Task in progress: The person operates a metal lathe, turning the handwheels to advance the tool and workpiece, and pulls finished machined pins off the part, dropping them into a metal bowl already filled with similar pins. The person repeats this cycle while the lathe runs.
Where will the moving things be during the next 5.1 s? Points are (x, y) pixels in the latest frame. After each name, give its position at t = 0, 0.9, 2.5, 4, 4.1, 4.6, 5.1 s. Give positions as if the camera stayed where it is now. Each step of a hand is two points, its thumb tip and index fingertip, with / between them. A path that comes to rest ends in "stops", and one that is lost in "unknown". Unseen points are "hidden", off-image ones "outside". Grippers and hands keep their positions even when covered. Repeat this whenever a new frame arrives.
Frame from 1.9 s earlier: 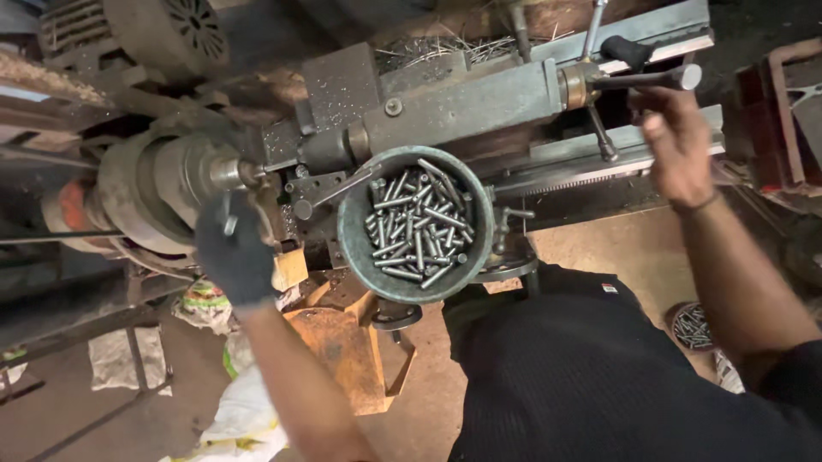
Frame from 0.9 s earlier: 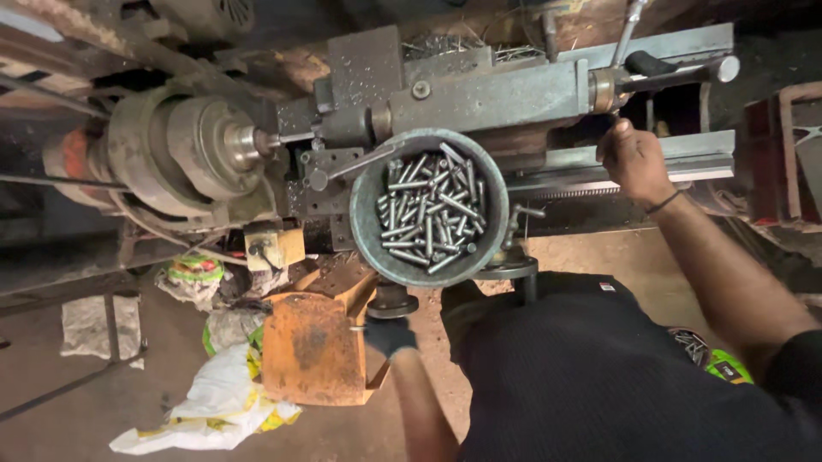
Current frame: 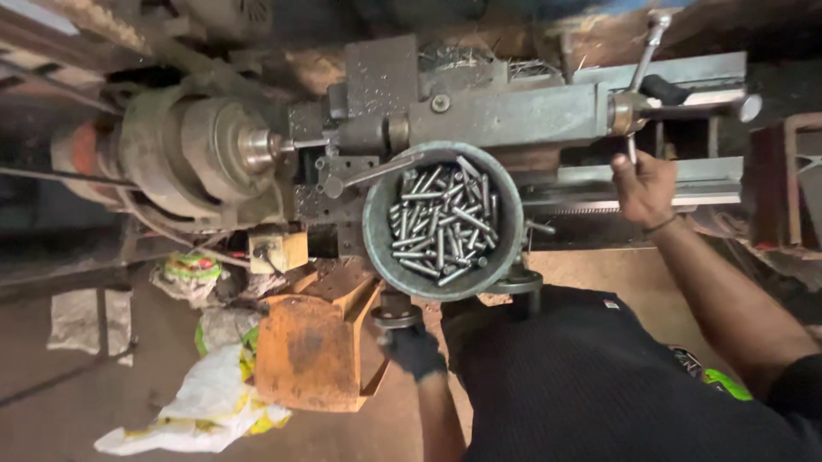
three-spoke capstan handwheel: (631, 113) (624, 116) (614, 114) (622, 114) (622, 112) (612, 114) (614, 116)
steel pin: (383, 340) (306, 149) (306, 143) (306, 143) (306, 143) (306, 143) hidden
steel pin: hidden hidden hidden (379, 345) (352, 354) (238, 248) (314, 138)
left hand: (382, 324)/(386, 321) (297, 149)/(309, 122) (328, 304)/(318, 305) (378, 328)/(389, 319) (361, 337)/(372, 331) (265, 246)/(245, 234) (313, 146)/(321, 127)
right hand: (614, 151)/(618, 169) (657, 91)/(666, 59) (627, 158)/(624, 192) (614, 166)/(622, 188) (601, 148)/(615, 159) (690, 58)/(714, 36) (638, 113)/(639, 94)

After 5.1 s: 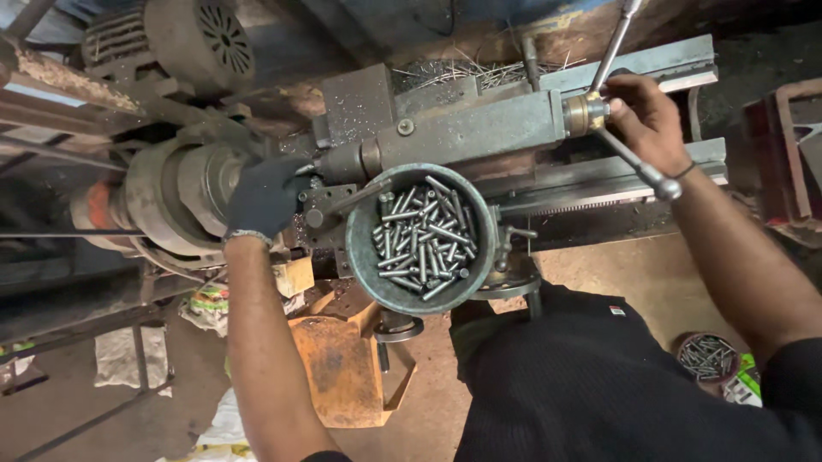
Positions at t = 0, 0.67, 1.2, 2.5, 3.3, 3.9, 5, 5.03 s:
steel pin: hidden hidden hidden (357, 357) (342, 342) hidden (296, 174) (296, 174)
left hand: (301, 178)/(307, 159) (307, 179)/(311, 165) (287, 186)/(283, 165) (372, 341)/(371, 344) (359, 338)/(347, 333) (287, 191)/(291, 174) (293, 237)/(285, 229) (298, 253)/(289, 246)
right hand: (613, 107)/(613, 88) (622, 130)/(604, 150) (613, 156)/(598, 153) (608, 160)/(603, 187) (616, 28)/(626, 27) (608, 97)/(622, 49) (598, 158)/(592, 180) (598, 157)/(596, 182)

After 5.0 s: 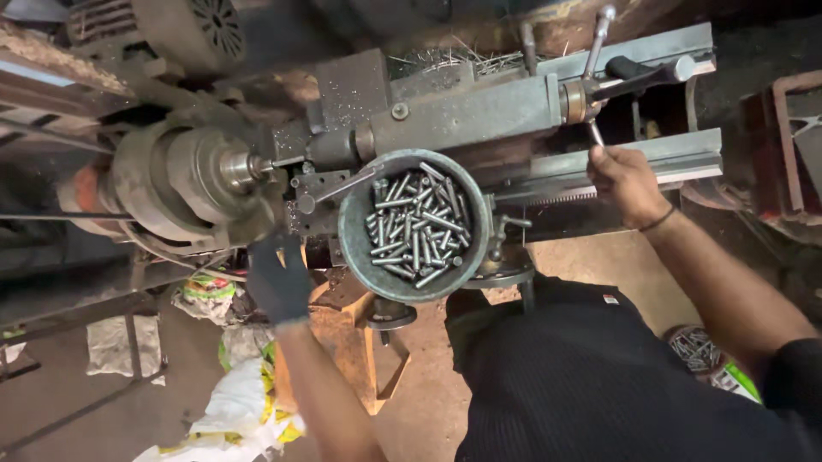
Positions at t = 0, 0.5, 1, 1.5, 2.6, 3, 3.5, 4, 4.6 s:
steel pin: hidden hidden hidden hidden hidden hidden hidden (268, 196) (302, 158)
left hand: (291, 242)/(283, 234) (392, 323)/(405, 326) (384, 324)/(371, 299) (388, 315)/(362, 310) (420, 270)/(384, 252) (426, 249)/(418, 239) (429, 233)/(420, 218) (258, 192)/(263, 186) (291, 164)/(304, 149)
right hand: (596, 147)/(593, 173) (600, 146)/(596, 176) (603, 147)/(597, 173) (601, 149)/(593, 175) (624, 67)/(624, 48) (578, 103)/(577, 85) (572, 104)/(576, 98) (576, 112)/(576, 103) (574, 117)/(578, 111)

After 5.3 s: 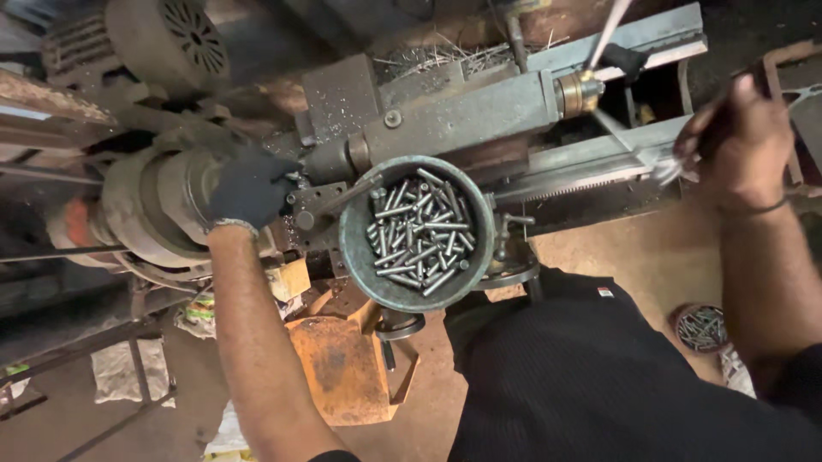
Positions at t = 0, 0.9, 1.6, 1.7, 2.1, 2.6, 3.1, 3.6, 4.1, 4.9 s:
steel pin: hidden hidden (358, 350) (361, 352) (339, 349) (311, 345) (287, 173) (297, 174) (291, 172) (283, 170)
left hand: (289, 181)/(298, 165) (367, 338)/(386, 345) (378, 340)/(369, 340) (380, 340)/(368, 339) (392, 320)/(395, 316) (322, 336)/(310, 335) (276, 189)/(273, 168) (280, 183)/(292, 166) (279, 181)/(281, 163) (429, 318)/(426, 315)
right hand: (753, 89)/(708, 141) (602, 139)/(597, 169) (600, 134)/(591, 165) (601, 135)/(591, 165) (588, 146)/(604, 170) outside (601, 77)/(595, 34) (596, 107)/(594, 99) (611, 139)/(590, 136) (612, 118)/(591, 156)

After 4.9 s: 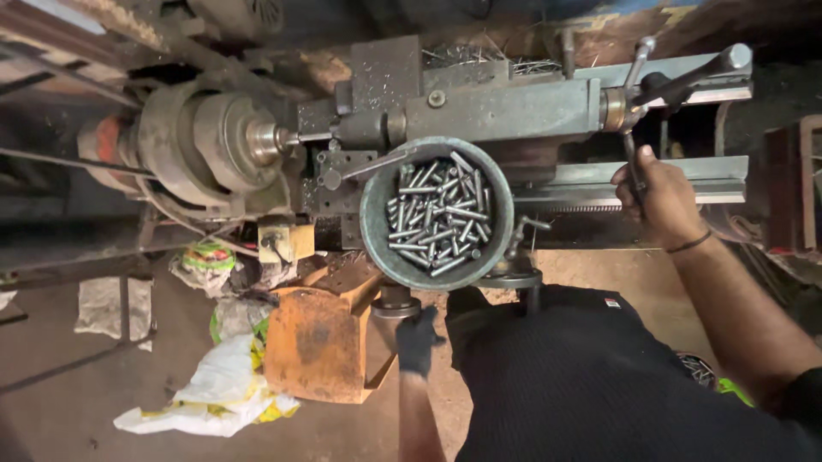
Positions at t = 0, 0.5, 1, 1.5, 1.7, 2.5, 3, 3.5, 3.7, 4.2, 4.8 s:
steel pin: hidden hidden hidden hidden hidden hidden (294, 106) (325, 136) (324, 138) (311, 135) (311, 135)
left hand: (423, 310)/(420, 307) (389, 310)/(380, 300) (377, 302)/(367, 296) (374, 306)/(364, 302) (357, 295)/(340, 292) (420, 208)/(413, 202) (291, 127)/(292, 108) (303, 140)/(321, 132) (305, 142)/(322, 131) (309, 207)/(301, 197) (411, 309)/(414, 306)
right hand: (647, 147)/(619, 181) (640, 150)/(614, 185) (626, 160)/(617, 187) (623, 93)/(638, 81) (696, 25)/outside (612, 117)/(605, 100) (604, 129)/(603, 113) (625, 137)/(624, 145) (733, 138)/(696, 165) (616, 155)/(603, 178) (622, 156)/(610, 184)

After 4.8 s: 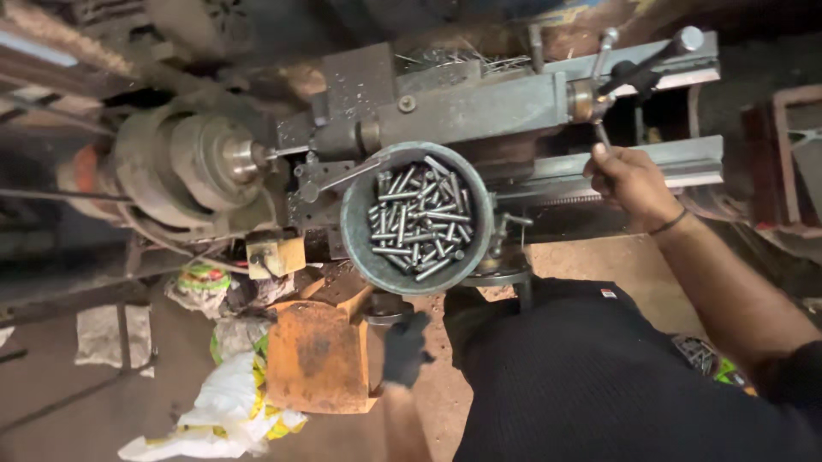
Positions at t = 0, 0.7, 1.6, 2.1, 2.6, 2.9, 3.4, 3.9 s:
left hand: (406, 314)/(410, 311) (403, 311)/(368, 306) (338, 307)/(339, 307) (394, 225)/(404, 208) (348, 210)/(354, 185) (286, 146)/(289, 133) (291, 161)/(305, 145) (285, 171)/(276, 153)

